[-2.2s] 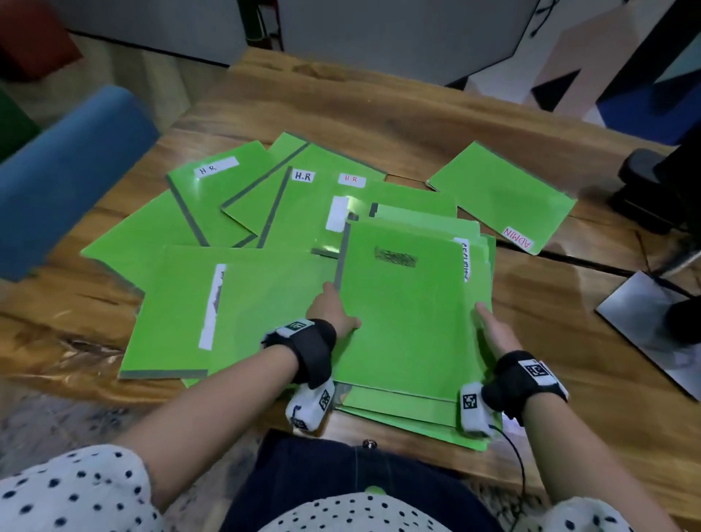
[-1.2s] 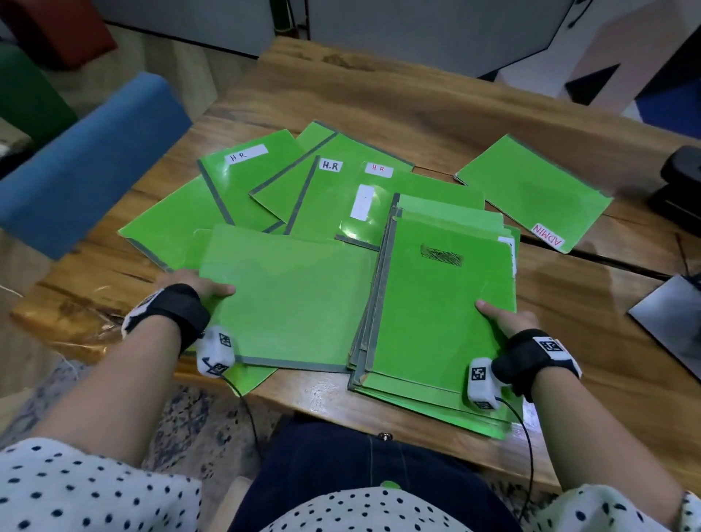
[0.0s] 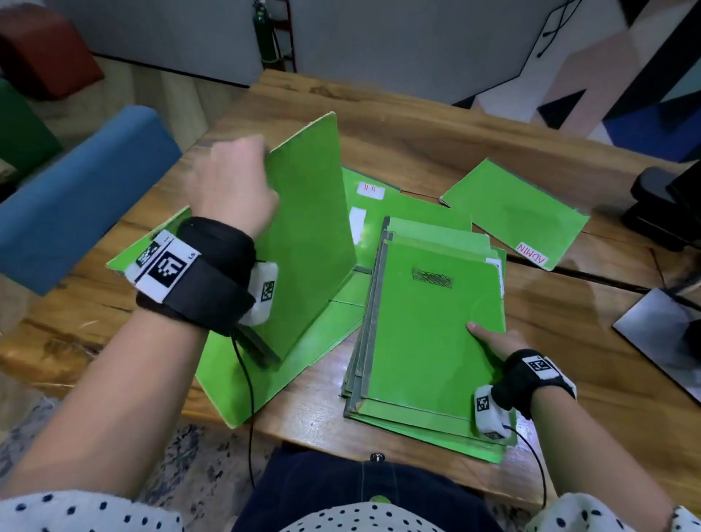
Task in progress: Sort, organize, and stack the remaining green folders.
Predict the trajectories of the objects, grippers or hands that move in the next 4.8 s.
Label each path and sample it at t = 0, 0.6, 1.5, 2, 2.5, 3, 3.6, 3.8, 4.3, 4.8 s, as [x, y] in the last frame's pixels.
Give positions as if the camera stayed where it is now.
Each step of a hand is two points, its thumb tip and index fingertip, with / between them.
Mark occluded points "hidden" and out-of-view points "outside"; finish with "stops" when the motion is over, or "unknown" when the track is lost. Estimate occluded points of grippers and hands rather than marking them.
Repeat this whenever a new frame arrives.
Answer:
stack of green folders: [429, 335] [431, 378] [436, 337] [429, 335] [428, 335] [428, 335] [427, 337] [426, 336] [426, 337] [425, 345]
green folders with torn white label: [290, 236] [415, 278] [438, 339] [433, 339] [433, 339] [432, 339] [431, 340] [430, 338] [430, 340] [428, 344]
green folder with red H.R label and blank sticker: [394, 208] [394, 208] [394, 208] [394, 208] [397, 214] [363, 152] [319, 181] [309, 225] [312, 210] [355, 174]
green folder with small black H.R label: [317, 230] [317, 230] [317, 230] [317, 230] [317, 230] [317, 230] [317, 230] [364, 218] [365, 217] [420, 213]
left hand: [251, 184]/[261, 160] [406, 201]/[420, 169] [386, 340]/[365, 301] [345, 254]/[316, 247] [362, 257]/[349, 255] [348, 162]/[342, 161] [278, 190]/[265, 191] [283, 258]/[278, 263] [293, 229]/[267, 220] [319, 187]/[310, 191]
right hand: [463, 327]/[497, 341] [508, 310]/[486, 333] [476, 316]/[488, 337] [462, 327]/[479, 342] [463, 328]/[476, 336] [462, 326]/[479, 338] [469, 328]/[492, 340] [465, 328]/[484, 341] [464, 325]/[491, 341] [469, 318]/[481, 337]

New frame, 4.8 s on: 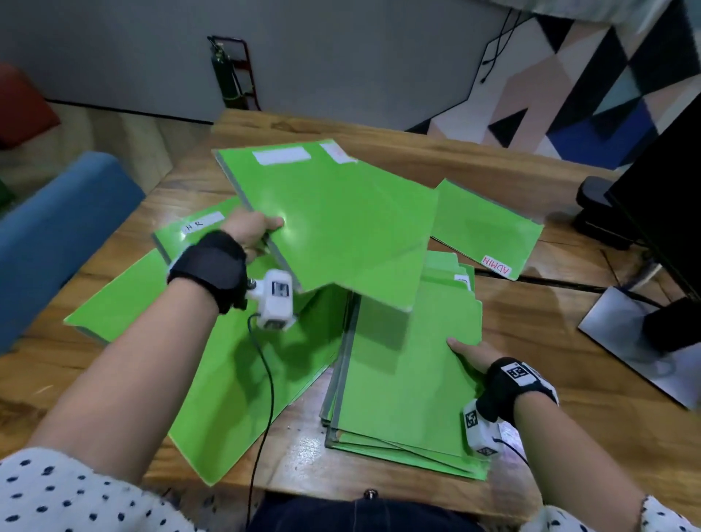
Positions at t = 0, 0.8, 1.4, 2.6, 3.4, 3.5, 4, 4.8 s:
stack of green folders: [405, 367] [422, 364] [408, 357] [409, 355] [409, 355] [408, 356] [407, 356] [412, 361]
green folder with red H.R label and blank sticker: [312, 214] [386, 359] [408, 357] [409, 354] [408, 355] [407, 356] [406, 355] [413, 360]
green folder with small black H.R label: [383, 241] [422, 281] [412, 263] [405, 258] stops
plain green folder with grey spine: [255, 250] [255, 250] [255, 250] [253, 301] [255, 349] [254, 349] [252, 251] [284, 309]
large green folder with I.T label: [252, 378] [252, 378] [252, 378] [252, 378] [212, 424] [212, 430] [214, 361] [272, 401]
left hand: [282, 224]/[274, 229] [331, 338]/[323, 317] [361, 343]/[342, 318] [259, 368]/[190, 359] [236, 358]/[196, 320] [230, 354]/[194, 323] [224, 236]/[208, 216] [246, 314]/[231, 305]
right hand: [444, 336]/[458, 353] [471, 316]/[470, 340] [445, 331]/[460, 349] [440, 334]/[452, 347] [441, 337]/[456, 351] stops

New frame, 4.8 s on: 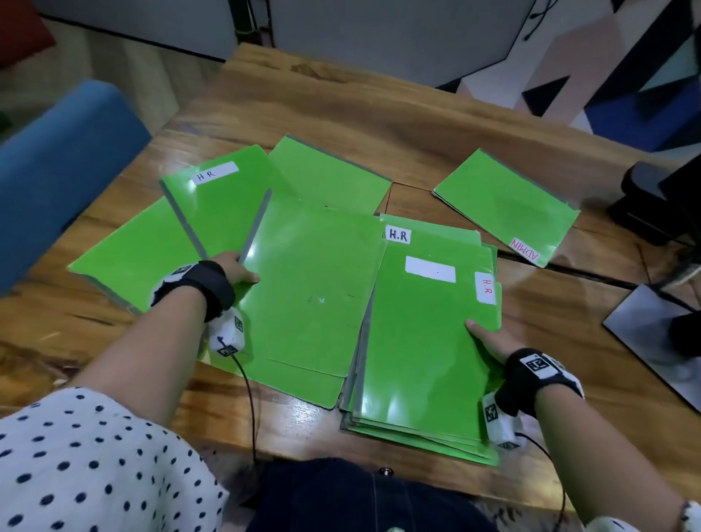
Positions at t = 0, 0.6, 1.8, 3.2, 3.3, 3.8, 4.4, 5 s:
stack of green folders: [427, 340] [420, 337] [418, 346] [416, 330] [415, 328] [415, 329] [414, 328] [417, 350]
green folder with red H.R label and blank sticker: [429, 340] [421, 338] [468, 334] hidden hidden hidden hidden hidden
plain green folder with grey spine: [312, 283] [329, 204] [386, 307] [418, 317] [418, 318] [419, 318] [417, 315] hidden
large green folder with I.T label: [294, 378] [274, 338] [369, 405] [408, 419] [410, 419] [405, 414] [405, 413] hidden
green folder with long H.R label: [219, 200] [219, 200] [219, 200] [237, 208] [231, 202] [211, 255] [212, 246] [383, 297]
plain green folder with worn grey spine: [134, 255] [134, 255] [134, 255] [134, 255] [134, 255] [102, 306] [115, 290] [352, 264]
left hand: [261, 278]/[245, 267] [284, 164]/[294, 149] [336, 289]/[318, 266] [243, 261]/[224, 266] [238, 260]/[214, 265] [233, 317]/[171, 329] [222, 286]/[203, 296] [316, 313]/[310, 284]
right hand: [464, 325]/[471, 335] [460, 322]/[476, 342] [487, 313]/[487, 334] [455, 309]/[472, 335] [455, 308]/[472, 334] [458, 310]/[476, 334] [456, 310]/[475, 334] [487, 304]/[483, 329]

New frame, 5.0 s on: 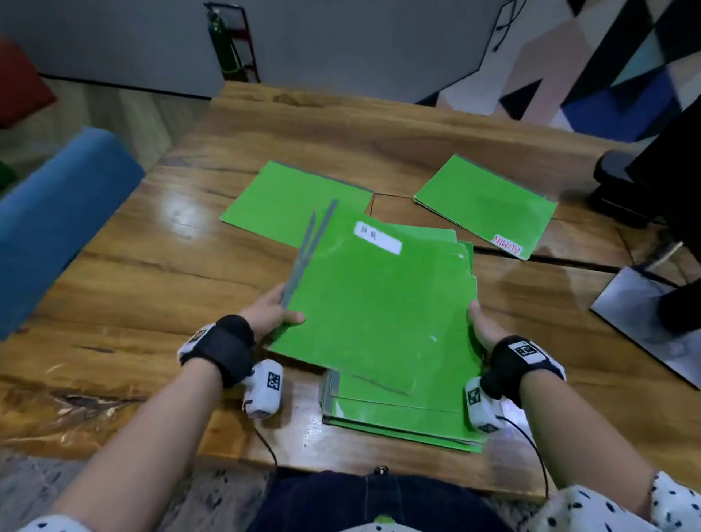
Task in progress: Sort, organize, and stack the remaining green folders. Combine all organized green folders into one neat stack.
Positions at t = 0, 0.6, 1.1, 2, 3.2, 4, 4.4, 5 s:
stack of green folders: [411, 351] [410, 334] [411, 319] [355, 331] [353, 328] [312, 330] [276, 325] [269, 326]
green folder with long H.R label: [361, 296] [413, 323] [417, 319] [358, 320] [361, 316] [315, 318] [275, 310] [268, 306]
plain green folder with worn grey spine: [307, 258] [354, 264] [351, 247] hidden hidden hidden hidden hidden
green folder with ADMIN label: [485, 205] [485, 205] [485, 205] [488, 206] [482, 204] [369, 164] [318, 197] [312, 197]
left hand: [305, 321]/[300, 294] [365, 355]/[335, 312] [383, 315]/[334, 306] [321, 321]/[286, 330] [324, 322]/[284, 324] [277, 329]/[242, 341] [240, 323]/[222, 332] [225, 310]/[204, 321]
right hand: [472, 299]/[474, 325] [456, 303]/[471, 326] [452, 293]/[474, 317] [482, 267]/[496, 252] [476, 254]/[488, 242] [399, 185]/[400, 189] [348, 224]/[350, 233] [339, 194]/[383, 182]

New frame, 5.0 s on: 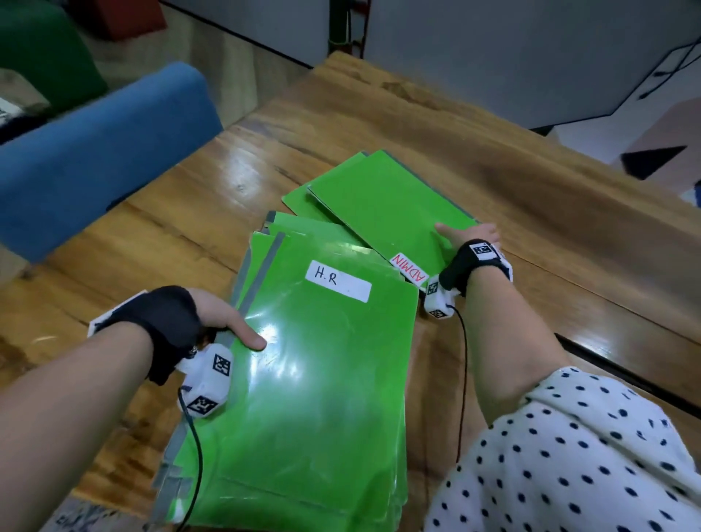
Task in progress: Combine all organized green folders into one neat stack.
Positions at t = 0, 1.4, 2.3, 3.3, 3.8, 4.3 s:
stack of green folders: [307, 384] [334, 394] [431, 470] [420, 447] [429, 433] [432, 429]
green folder with long H.R label: [318, 373] [344, 388] [435, 463] hidden hidden hidden
green folder with ADMIN label: [394, 214] [467, 210] [564, 226] [459, 448] [462, 440] [457, 399]
plain light green folder: [309, 201] [531, 245] hidden [479, 364] [475, 361] outside
left hand: [260, 360]/[229, 339] [301, 365]/[259, 342] [370, 307]/[347, 356] [404, 412]/[354, 370] [399, 411]/[345, 363] [403, 395]/[345, 368]
right hand: [435, 227]/[493, 228] [558, 239]/[569, 222] outside [494, 326]/[519, 273] [555, 444]/[575, 457] [503, 432]/[508, 424]

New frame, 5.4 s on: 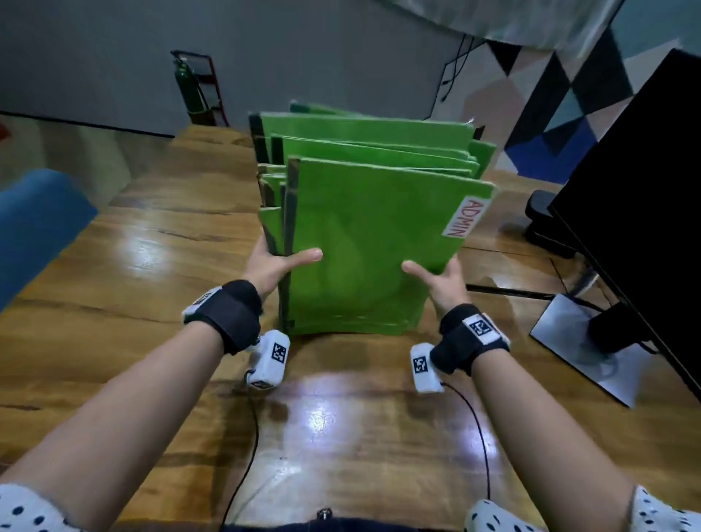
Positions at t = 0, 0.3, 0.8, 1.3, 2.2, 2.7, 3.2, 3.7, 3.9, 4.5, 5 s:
green folder with ADMIN label: [372, 250] [363, 271] [362, 280] [362, 282] [363, 280] [360, 281] [356, 274] [360, 277] [358, 278] [362, 289] [364, 275]
left hand: [329, 252]/[293, 227] [317, 153]/[293, 152] [302, 163]/[297, 165] [292, 198]/[294, 162] [294, 185]/[301, 164] [260, 183]/[303, 197] [267, 203]/[297, 209] [297, 189]/[282, 179] [285, 183]/[294, 186] [307, 326]/[297, 275] [302, 318]/[297, 289]
right hand: [403, 269]/[424, 247] [402, 239]/[425, 228] [449, 198]/[437, 199] [454, 132]/[438, 148] [475, 156]/[423, 173] [453, 211]/[426, 216] [383, 281]/[408, 262] [450, 196]/[441, 206] [446, 207]/[441, 195] [390, 313]/[409, 292] [396, 312]/[413, 290]

